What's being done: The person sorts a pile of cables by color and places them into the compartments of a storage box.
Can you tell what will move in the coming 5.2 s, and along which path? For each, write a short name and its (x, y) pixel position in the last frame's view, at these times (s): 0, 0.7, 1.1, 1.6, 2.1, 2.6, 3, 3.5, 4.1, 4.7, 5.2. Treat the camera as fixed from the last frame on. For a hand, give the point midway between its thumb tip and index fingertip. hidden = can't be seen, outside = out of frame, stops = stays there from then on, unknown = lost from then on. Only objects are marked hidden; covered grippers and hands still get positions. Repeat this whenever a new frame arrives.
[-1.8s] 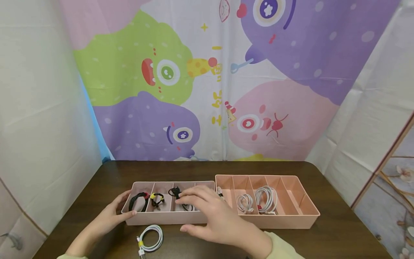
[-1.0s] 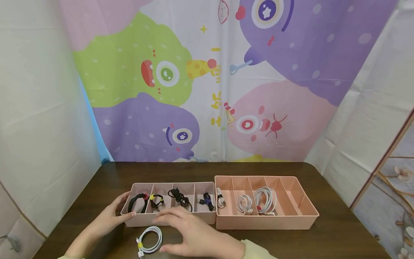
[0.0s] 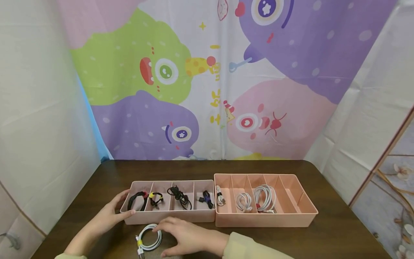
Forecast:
coiled white cable with yellow tie: (149, 238) (149, 239) (158, 240) (172, 245) (184, 248) (190, 245) (195, 242) (202, 243) (208, 236) (216, 228) (223, 214)
right hand: (158, 236) (160, 241) (169, 242) (184, 244) (194, 243) (197, 240) (198, 237) (203, 232) (209, 226) (215, 217) (224, 205)

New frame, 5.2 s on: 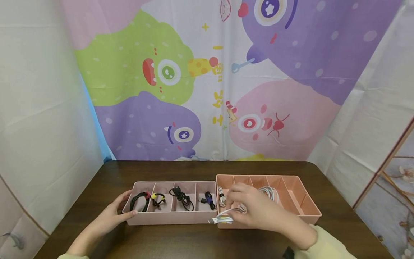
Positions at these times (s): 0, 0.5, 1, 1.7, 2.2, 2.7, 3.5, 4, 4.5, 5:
coiled white cable with yellow tie: (226, 216) (233, 204) (240, 191) (254, 178) (266, 172) (276, 172) (288, 176) (290, 181) (290, 187) (285, 190)
right hand: (226, 206) (233, 195) (243, 184) (256, 172) (268, 168) (278, 166) (287, 169) (290, 173) (288, 179) (282, 180)

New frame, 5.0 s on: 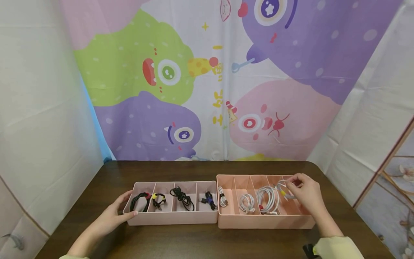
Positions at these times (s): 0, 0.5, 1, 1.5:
coiled white cable with yellow tie: (286, 190) (284, 196) (282, 201) (281, 205)
left hand: (138, 196) (138, 196) (138, 197) (134, 189)
right hand: (282, 180) (279, 185) (278, 189) (282, 183)

